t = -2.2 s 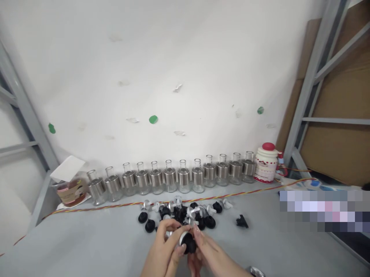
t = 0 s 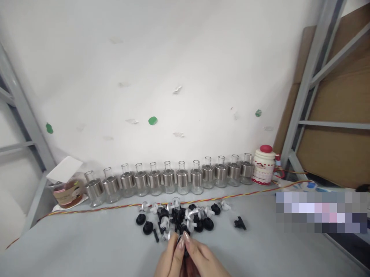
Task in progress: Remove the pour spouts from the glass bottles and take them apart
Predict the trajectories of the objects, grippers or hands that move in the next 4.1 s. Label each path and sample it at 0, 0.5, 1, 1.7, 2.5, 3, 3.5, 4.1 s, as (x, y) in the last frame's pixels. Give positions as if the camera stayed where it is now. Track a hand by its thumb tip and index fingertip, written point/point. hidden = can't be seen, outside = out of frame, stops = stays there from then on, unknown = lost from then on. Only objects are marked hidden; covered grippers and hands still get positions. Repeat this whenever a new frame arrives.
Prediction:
right hand: (186, 239)/(177, 252) (190, 237)/(187, 255) (196, 222)/(198, 268) (187, 234)/(187, 250) (189, 246)/(186, 255) (188, 246)/(186, 255) (187, 235)/(188, 254) (185, 241)/(180, 238)

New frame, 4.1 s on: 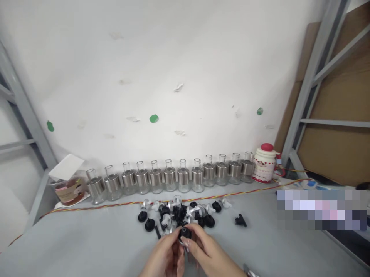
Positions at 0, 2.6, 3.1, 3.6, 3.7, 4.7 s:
silver pour spout with black stopper: (185, 235) (184, 243) (184, 241) (178, 233) (169, 220) (155, 210)
right hand: (186, 237)/(181, 235) (186, 234)/(184, 242) (187, 234)/(185, 241) (191, 223)/(181, 232) (192, 222)/(185, 224) (178, 225)/(176, 225)

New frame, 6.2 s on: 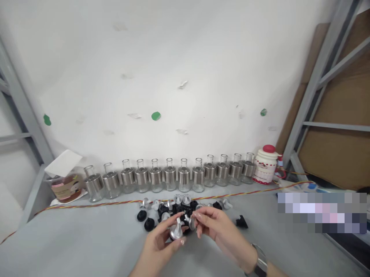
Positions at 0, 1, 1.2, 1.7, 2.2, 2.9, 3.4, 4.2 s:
silver pour spout with black stopper: (176, 232) (177, 235) (177, 238) (177, 239) (178, 242) (184, 249) (184, 245) (159, 217)
small metal spout flap: (188, 220) (188, 223) (190, 222) (193, 223) (188, 221) (190, 234) hidden hidden
left hand: (183, 240)/(181, 216) (186, 240)/(187, 226) (182, 234)/(187, 225) (182, 233)/(188, 226) (187, 243)/(189, 238) (193, 259)/(195, 253) (191, 250)/(193, 249) (162, 209)/(163, 213)
right hand: (197, 214)/(193, 218) (200, 211)/(196, 213) (200, 209)/(198, 212) (201, 208)/(199, 214) (191, 221)/(191, 222) (185, 231)/(188, 236) (196, 214)/(184, 230) (175, 220)/(171, 216)

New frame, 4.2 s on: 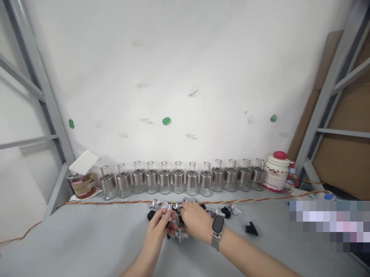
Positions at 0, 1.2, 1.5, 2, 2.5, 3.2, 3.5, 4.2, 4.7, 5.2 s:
silver pour spout with black stopper: (169, 217) (178, 234) (180, 235) (179, 235) (189, 249) (187, 248) (187, 248) (186, 251) stops
left hand: (172, 210)/(173, 214) (180, 218)/(184, 232) (191, 232)/(185, 236) (192, 238)/(184, 232) (202, 255)/(197, 253) (198, 251)/(194, 251) (197, 252)/(194, 251) (197, 253)/(192, 254) (198, 252)/(190, 253) (197, 253)/(190, 256)
right hand: (184, 222)/(180, 218) (209, 217)/(205, 217) (209, 218)/(206, 217) (207, 223)/(204, 224) (203, 236)/(205, 233) (201, 239)/(201, 231) (199, 238)/(203, 248) (201, 243)/(201, 239) (202, 244)/(204, 238) (204, 247)/(206, 242)

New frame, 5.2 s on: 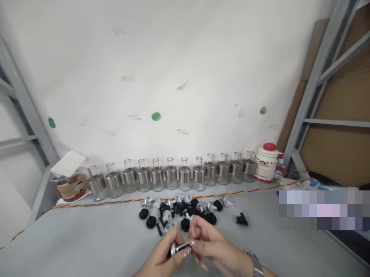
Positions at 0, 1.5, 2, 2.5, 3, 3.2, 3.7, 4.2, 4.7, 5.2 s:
silver pour spout with black stopper: (175, 249) (169, 250) (164, 234) (129, 202) (129, 205) stops
silver metal spout top: (192, 220) (192, 220) (192, 220) (192, 220) (192, 220) (192, 220) (192, 225) (181, 230) (163, 215) (167, 219)
black rubber stopper: (186, 225) (186, 225) (186, 225) (186, 225) (186, 225) (186, 225) (186, 225) (186, 229) (187, 233) (192, 216)
left hand: (187, 249)/(180, 252) (179, 222)/(178, 245) (169, 210)/(170, 226) (135, 202)/(132, 203) (150, 204)/(149, 197) (170, 223)/(170, 216) (172, 226)/(172, 216) (186, 235)/(186, 224) (163, 205)/(168, 210) (175, 218)/(174, 210)
right hand: (193, 244)/(196, 237) (186, 257)/(177, 228) (190, 254)/(179, 216) (194, 242)/(181, 230) (202, 220)/(194, 209) (196, 232)/(189, 216) (197, 228)/(190, 220) (191, 245)/(180, 221) (192, 240)/(184, 229) (192, 222)/(189, 213)

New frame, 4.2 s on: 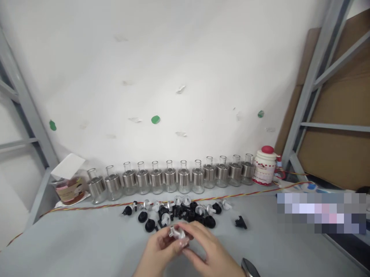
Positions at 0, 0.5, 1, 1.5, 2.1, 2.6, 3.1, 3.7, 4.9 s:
silver metal spout top: (178, 233) (162, 218) (165, 221) (168, 224) (175, 229) (176, 235) (180, 241) (183, 245) (182, 244)
black rubber stopper: (185, 232) (186, 236) (191, 219) (186, 229) (186, 226) (186, 230) (186, 237) (189, 243) hidden
left hand: (185, 238)/(185, 227) (162, 208)/(167, 213) (173, 221)/(173, 213) (178, 227)/(181, 221) (178, 236)/(177, 217) (180, 242)/(175, 245) (182, 247)/(180, 249) (187, 252)/(183, 256) (180, 251)/(181, 257)
right hand: (190, 249)/(179, 224) (191, 243)/(183, 232) (190, 225)/(188, 216) (188, 229)/(186, 226) (191, 223)/(186, 223) (189, 227)/(186, 227) (191, 230)/(192, 233) (189, 233)/(189, 247) unknown

